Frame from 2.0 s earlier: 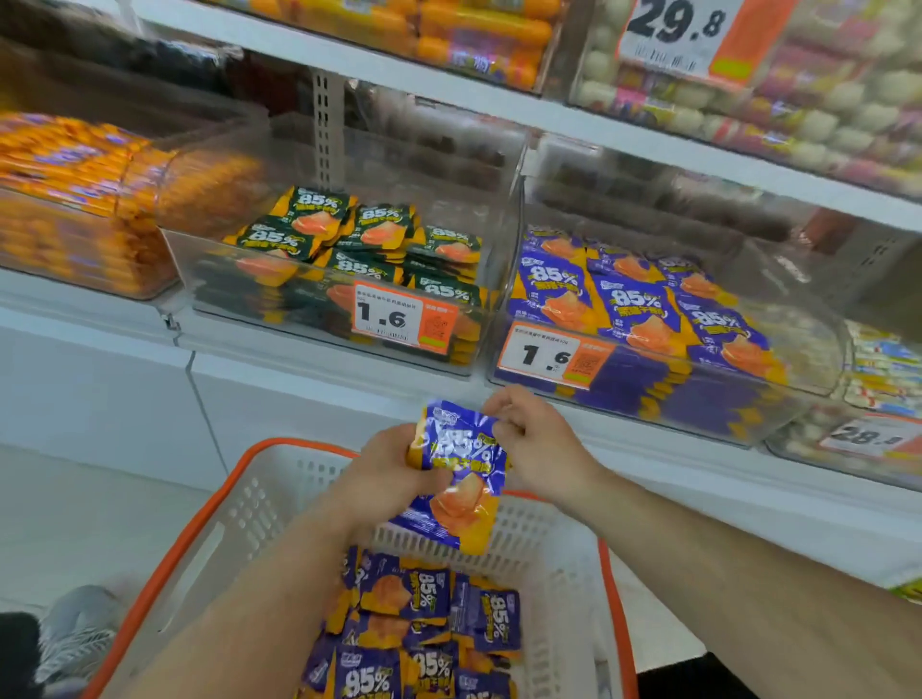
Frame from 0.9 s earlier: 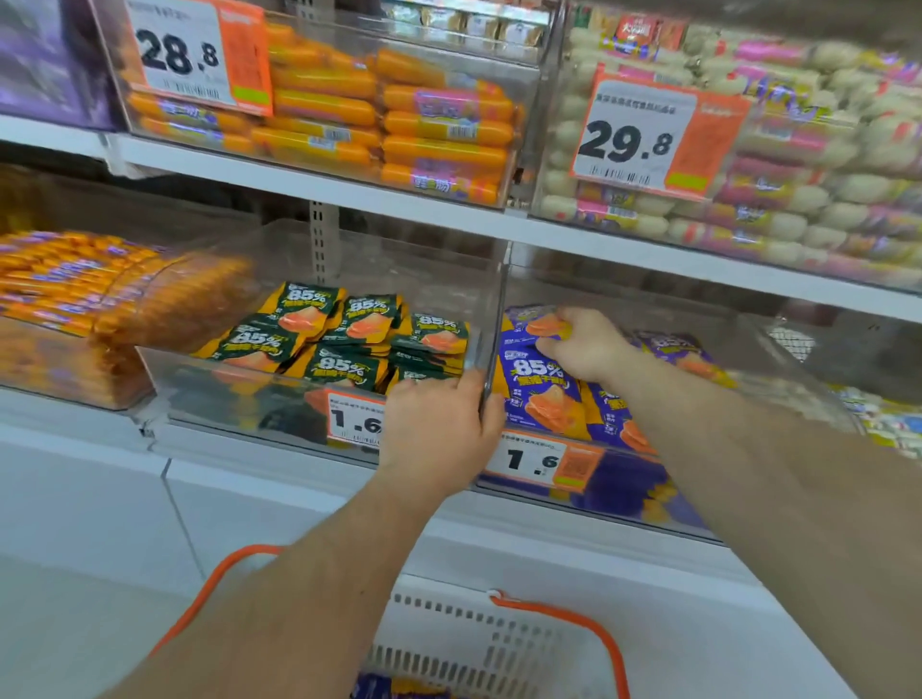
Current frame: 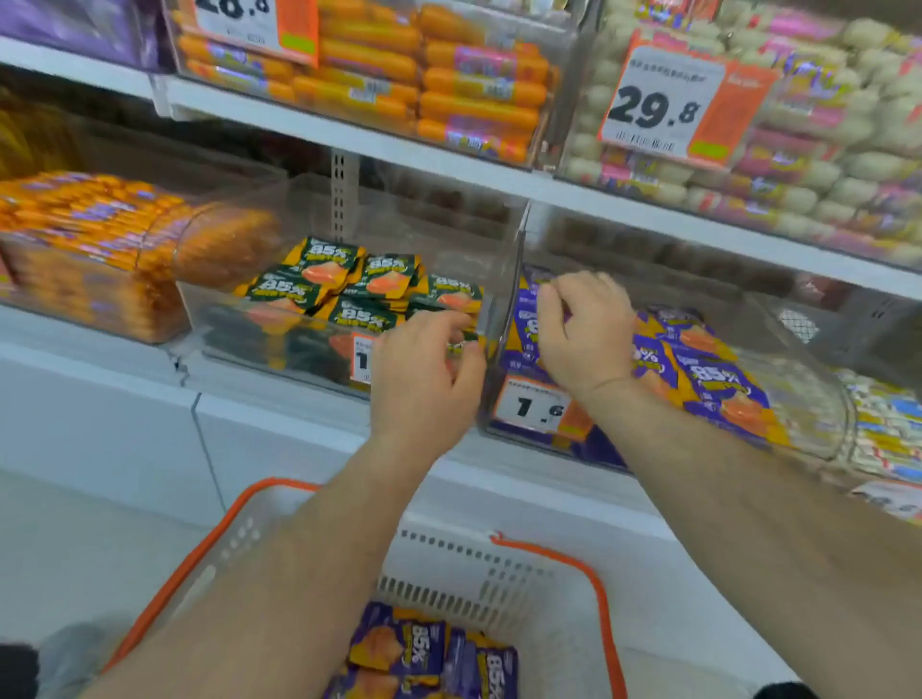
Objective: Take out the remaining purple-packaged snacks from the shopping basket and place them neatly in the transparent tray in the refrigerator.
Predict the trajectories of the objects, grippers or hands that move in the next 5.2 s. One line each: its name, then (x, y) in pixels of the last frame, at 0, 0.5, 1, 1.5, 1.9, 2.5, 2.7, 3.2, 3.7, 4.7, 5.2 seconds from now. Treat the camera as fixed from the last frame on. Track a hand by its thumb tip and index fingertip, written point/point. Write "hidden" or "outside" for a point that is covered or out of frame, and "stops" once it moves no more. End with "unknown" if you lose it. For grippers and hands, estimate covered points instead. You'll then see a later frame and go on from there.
purple snack packet: (399, 644) (399, 644) (395, 641) (406, 647) (405, 580) (582, 364) (641, 312) (620, 306) (613, 305) (617, 314) (617, 314)
left hand: (472, 338)/(470, 327) (391, 599)/(389, 609) (376, 601)/(380, 602) (368, 558)/(362, 596) (406, 573)/(404, 568) (527, 360)/(525, 369) (549, 327)/(543, 283) (555, 339)/(535, 288) (559, 339)/(536, 289) (377, 592)/(383, 577) (372, 605)/(384, 592)
right hand: (550, 280)/(549, 312) (448, 630)/(448, 618) (424, 673)/(444, 683) (446, 628)/(443, 627) (453, 523)/(448, 532) (592, 407)/(603, 354) (651, 344)/(662, 308) (626, 317)/(632, 325) (618, 314)/(640, 321) (432, 674)/(438, 687) (409, 680)/(429, 686)

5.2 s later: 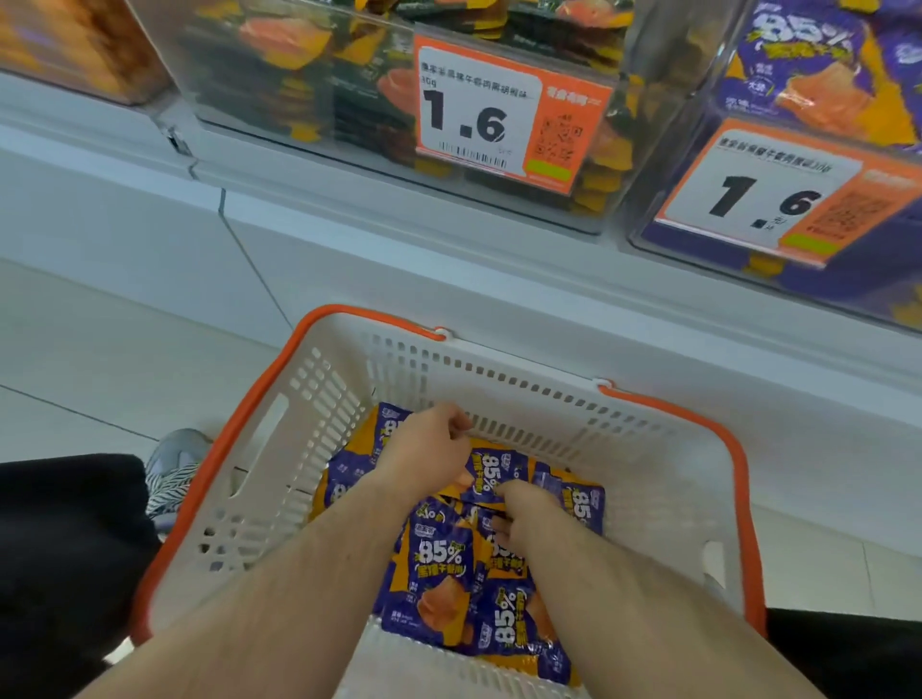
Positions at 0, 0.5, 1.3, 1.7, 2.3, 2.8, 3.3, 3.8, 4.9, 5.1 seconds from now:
purple snack packet: (487, 473) (481, 469) (761, 301) outside outside outside outside stops
purple snack packet: hidden hidden (509, 474) (509, 474) (509, 474) (509, 474) (509, 474) (509, 474) (532, 488) (542, 427)
left hand: (457, 434)/(470, 422) (456, 429)/(465, 416) (709, 316)/(746, 267) outside (893, 53)/outside (906, 45)/outside outside (503, 394)/(502, 359) (477, 463)/(467, 440) (525, 457)/(521, 434)
right hand: (493, 494)/(512, 498) (509, 488)/(502, 478) (849, 257)/outside outside outside outside outside (534, 352)/(537, 378) (554, 452)/(541, 456) (577, 381)/(559, 374)

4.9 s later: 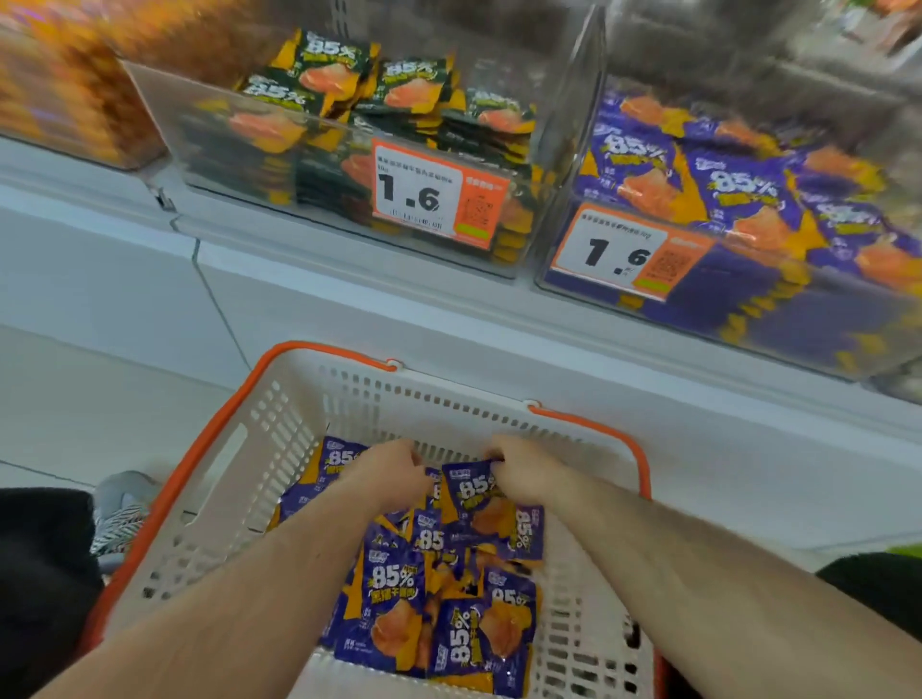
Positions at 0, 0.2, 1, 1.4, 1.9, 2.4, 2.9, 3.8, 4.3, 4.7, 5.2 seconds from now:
purple snack packet: (480, 499) (484, 437) (698, 111) (638, 141) (644, 143) (648, 152) stops
purple snack packet: (435, 539) (435, 539) (435, 539) (435, 539) (435, 539) (435, 539) (443, 545) (463, 443) (695, 306) (907, 131) (770, 182)
left hand: (429, 477)/(420, 459) (470, 463)/(466, 446) (569, 226)/(568, 112) (545, 263)/(547, 172) (552, 257)/(556, 155) (470, 362)/(473, 307) (410, 467)/(416, 450) (452, 397)/(440, 372) (621, 178)/(623, 152) (632, 179)/(584, 80) (633, 178)/(585, 69)
right hand: (498, 465)/(486, 469) (510, 396)/(496, 391) (742, 112)/(785, 62) (629, 154)/(638, 127) (609, 162)/(634, 130) (576, 217)/(583, 197) (471, 536)/(462, 514) (483, 409)/(480, 406) (681, 308)/(704, 293) (891, 150)/(905, 130) (800, 188)/(792, 180)

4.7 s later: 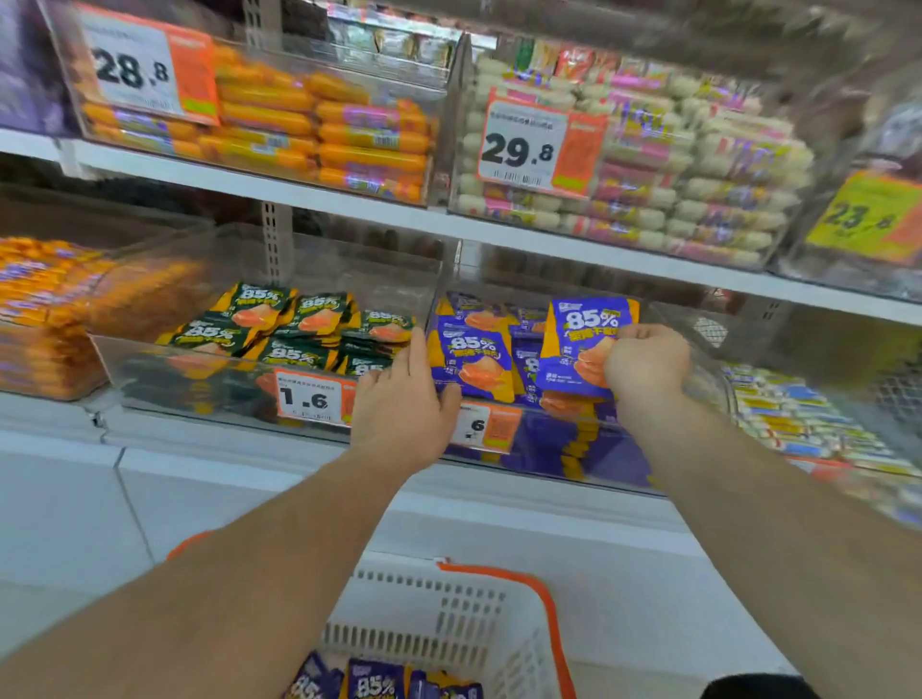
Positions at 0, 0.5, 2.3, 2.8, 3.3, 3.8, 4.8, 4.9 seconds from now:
purple snack packet: (588, 346) (546, 371) hidden (550, 378) stops
purple snack packet: (376, 682) (376, 682) (373, 694) (376, 642) (438, 484) (631, 365) (629, 385) (630, 385)
left hand: (456, 378)/(416, 323) (456, 378)/(414, 319) (317, 677)/(326, 664) (340, 640)/(313, 603) (422, 500)/(420, 472) (555, 431)/(532, 342) (510, 454)/(529, 380) (509, 459)/(530, 383)
right hand: (610, 347)/(613, 335) (577, 368)/(576, 362) outside (377, 666)/(385, 654) (494, 499)/(487, 479) (648, 361)/(660, 347) (648, 392)/(661, 381) (640, 391)/(641, 353)

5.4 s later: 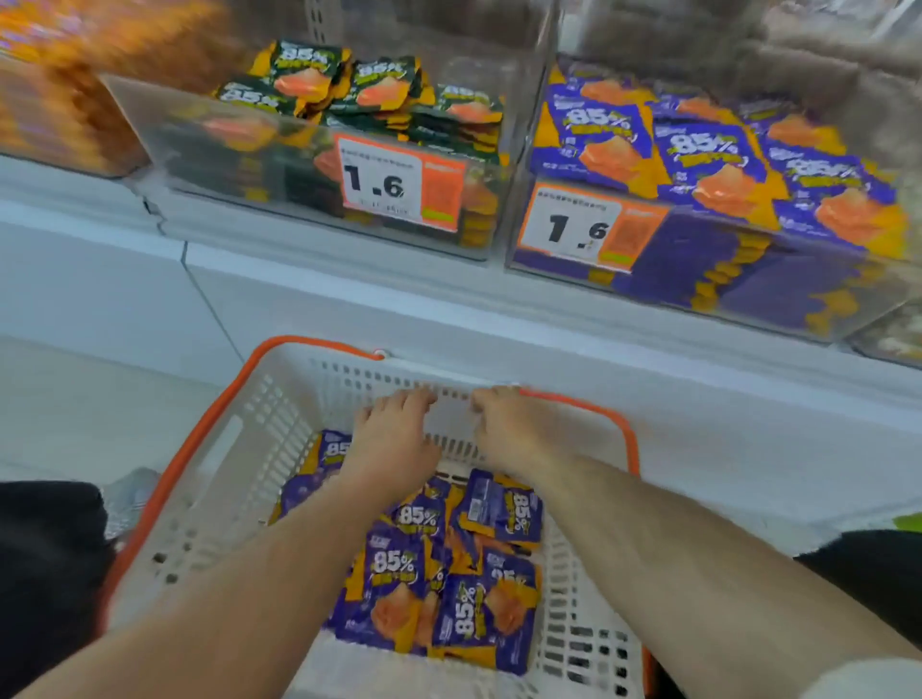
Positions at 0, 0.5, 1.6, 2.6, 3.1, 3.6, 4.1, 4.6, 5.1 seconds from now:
purple snack packet: (503, 509) (487, 504) (480, 410) (660, 51) (588, 63) (579, 72) (596, 74) stops
left hand: (431, 432)/(437, 390) (425, 469)/(433, 455) (455, 395)/(457, 386) (553, 64)/(530, 23) (555, 90)/(530, 97) (554, 92)/(529, 98) (511, 189)/(511, 151) (425, 467)/(432, 440) (427, 491)/(438, 479)
right hand: (485, 422)/(476, 417) (473, 523)/(511, 509) (484, 405)/(495, 392) (685, 87)/(700, 40) (602, 74)/(618, 95) (590, 64)/(617, 88) (528, 118)/(528, 145) (487, 502)/(494, 522) (481, 582)/(490, 574)

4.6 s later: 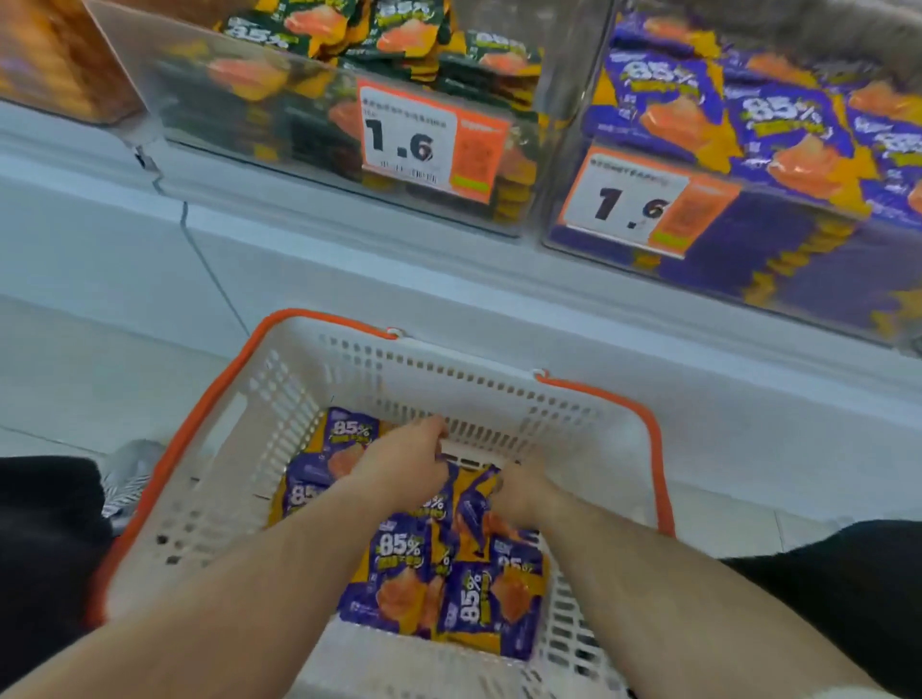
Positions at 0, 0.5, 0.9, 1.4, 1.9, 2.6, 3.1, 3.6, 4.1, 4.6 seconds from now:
purple snack packet: (490, 597) (488, 603) (485, 488) (578, 306) (846, 27) (773, 27) (760, 37) (762, 30) (776, 51) (776, 51)
left hand: (440, 453)/(448, 425) (441, 476)/(452, 463) (453, 461)/(424, 432) (482, 262)/(489, 265) outside (662, 61)/outside (666, 59)/outside (664, 67)/outside (523, 272)/(523, 239) (440, 448)/(448, 422)
right hand: (500, 488)/(509, 510) (491, 566)/(500, 559) (499, 487)/(499, 476) (615, 293)/(619, 258) (853, 123)/(881, 36) (740, 51)/(788, 64) (715, 71)/(777, 74) (753, 51)/(791, 49) (526, 237)/(522, 259) (503, 494)/(509, 492)

